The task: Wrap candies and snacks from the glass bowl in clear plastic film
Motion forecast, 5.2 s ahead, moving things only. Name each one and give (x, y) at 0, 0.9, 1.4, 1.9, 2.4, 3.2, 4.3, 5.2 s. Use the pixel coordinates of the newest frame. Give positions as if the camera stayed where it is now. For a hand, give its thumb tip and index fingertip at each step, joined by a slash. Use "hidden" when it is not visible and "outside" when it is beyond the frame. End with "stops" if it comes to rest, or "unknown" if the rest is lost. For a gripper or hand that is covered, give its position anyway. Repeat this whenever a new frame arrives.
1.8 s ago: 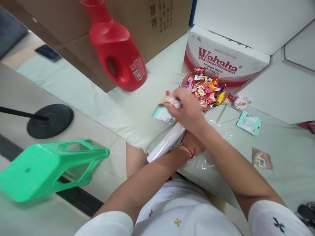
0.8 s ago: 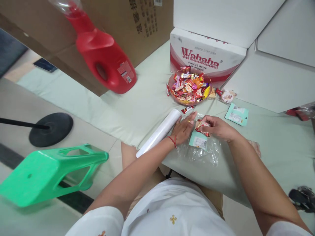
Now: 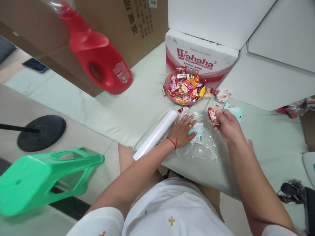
teal snack packet: (197, 134) (194, 133) (190, 134) (194, 139) (194, 139) (194, 139) (202, 140) (203, 139)
orange snack packet with barcode: (207, 94) (212, 102) (214, 108) (197, 130) (195, 135) (195, 144) (199, 144) (203, 147)
clear plastic film sheet: (198, 139) (198, 139) (198, 139) (198, 139) (198, 139) (198, 144) (203, 144) (203, 144)
left hand: (196, 133)/(197, 122) (197, 135)/(198, 123) (198, 132)/(199, 117) (194, 124)/(196, 115) (181, 113)/(184, 110) (171, 148)/(173, 145) (190, 137)/(191, 141) (186, 148)/(190, 137)
right hand: (212, 109)/(215, 114) (203, 96)/(207, 89) (209, 113)/(216, 107) (190, 138)/(199, 126) (188, 147)/(198, 133) (204, 173)/(199, 171) (215, 162)/(213, 162) (217, 150)/(217, 156)

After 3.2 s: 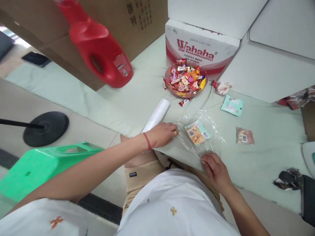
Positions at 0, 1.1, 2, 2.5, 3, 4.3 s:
teal snack packet: (201, 128) (202, 128) (203, 129) (203, 129) (203, 129) (208, 129)
orange snack packet with barcode: (195, 135) (199, 134) (203, 136) (203, 136) (203, 136) (206, 138)
clear plastic film sheet: (198, 135) (203, 134) (204, 134) (202, 134) (204, 134) (208, 133)
left hand: (172, 139)/(174, 136) (191, 127)/(192, 131) (187, 138)/(191, 128) (170, 126)/(170, 127) (188, 136)/(186, 137) (208, 134)/(204, 137)
right hand: (204, 162)/(199, 160) (215, 151)/(213, 151) (217, 140)/(216, 146) (217, 140)/(217, 146) (218, 139)/(218, 146) (222, 138)/(221, 142)

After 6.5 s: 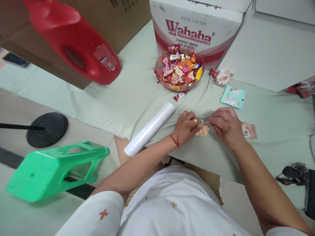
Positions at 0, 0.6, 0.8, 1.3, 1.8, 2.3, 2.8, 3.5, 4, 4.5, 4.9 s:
orange snack packet with barcode: (203, 130) (202, 130) (198, 129) (197, 129) (197, 128) (196, 128) (200, 127) (201, 127) (200, 127) (200, 127) (196, 126)
clear plastic film sheet: (202, 127) (202, 128) (199, 127) (198, 127) (197, 127) (196, 126) (201, 125) (203, 126) (203, 125) (203, 125) (197, 124)
left hand: (204, 126)/(198, 127) (199, 129)/(196, 129) (190, 127)/(194, 126) (183, 121)/(188, 120) (181, 132)/(183, 132) (179, 132)/(183, 131) (197, 134)/(205, 125) (195, 133)/(204, 129) (195, 133)/(204, 130) (194, 133)/(204, 129) (196, 132)/(203, 125)
right hand: (210, 121)/(204, 121) (209, 137)/(204, 128) (210, 136)/(199, 128) (212, 138)/(196, 128) (207, 134)/(195, 127) (208, 135)/(194, 127) (211, 139)/(198, 131) (225, 133)/(219, 127) (215, 125)/(215, 127) (216, 127)/(216, 129) (199, 136)/(199, 122)

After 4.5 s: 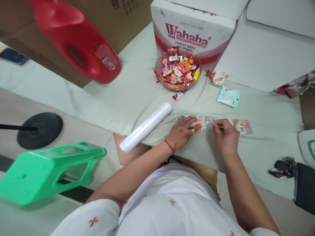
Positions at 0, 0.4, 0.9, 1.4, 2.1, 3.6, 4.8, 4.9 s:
teal snack packet: (200, 118) (198, 119) (195, 120) (191, 122) (190, 123) (187, 127) (183, 129) (183, 129)
orange snack packet with barcode: (198, 125) (194, 123) (197, 127) (191, 131) (192, 129) (192, 135) (189, 132) (190, 132)
clear plastic film sheet: (201, 123) (194, 121) (196, 124) (191, 129) (190, 129) (191, 134) (188, 132) (189, 132)
left hand: (192, 130)/(201, 126) (194, 129)/(200, 122) (194, 136)/(199, 124) (181, 139)/(189, 129) (179, 134)/(184, 132) (193, 141)/(189, 144) (180, 125)/(181, 130) (177, 125)/(178, 130)
right hand: (213, 124)/(213, 125) (197, 132)/(197, 119) (206, 133)/(203, 121) (193, 134)/(195, 120) (193, 138)/(200, 121) (194, 150)/(194, 148) (197, 137)/(203, 147) (199, 137)/(204, 146)

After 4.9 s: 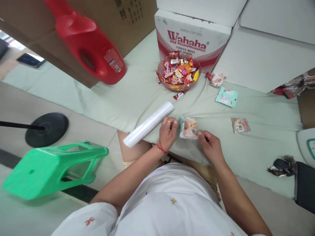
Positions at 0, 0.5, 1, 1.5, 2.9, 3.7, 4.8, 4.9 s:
teal snack packet: (183, 126) (183, 122) (182, 120) (183, 119) (181, 130) stops
left hand: (177, 122)/(178, 127) (182, 129)/(182, 130) (192, 135)/(197, 132) (192, 133)/(196, 133) (185, 117)/(185, 119) (186, 118)/(184, 122) (185, 119)/(187, 122) (185, 120)/(188, 122)
right hand: (198, 133)/(203, 143) (193, 130)/(196, 136) (192, 117)/(190, 117) (194, 124)/(188, 123) (192, 127)/(188, 120) (185, 129)/(188, 117) (193, 121)/(190, 120) (193, 121)/(191, 120)

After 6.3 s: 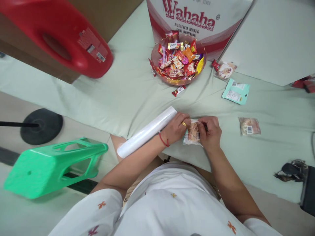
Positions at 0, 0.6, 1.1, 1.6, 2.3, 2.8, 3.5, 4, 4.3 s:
teal snack packet: (187, 136) (186, 132) (186, 130) (186, 129) (185, 130) (185, 130) hidden hidden hidden
left hand: (188, 123)/(191, 126) (189, 130)/(194, 129) (198, 134)/(191, 124) (198, 132)/(193, 121) (195, 130)/(197, 127) (194, 130)/(197, 128) (190, 131)/(198, 130) (194, 132)/(197, 131) (193, 128)/(196, 128)
right hand: (200, 122)/(198, 124) (202, 122)/(199, 123) (197, 126)/(195, 121) (199, 131)/(192, 127) (206, 136)/(198, 129) (193, 148)/(187, 146) (192, 132)/(193, 133) (200, 127)/(202, 125) (197, 125)/(200, 125)

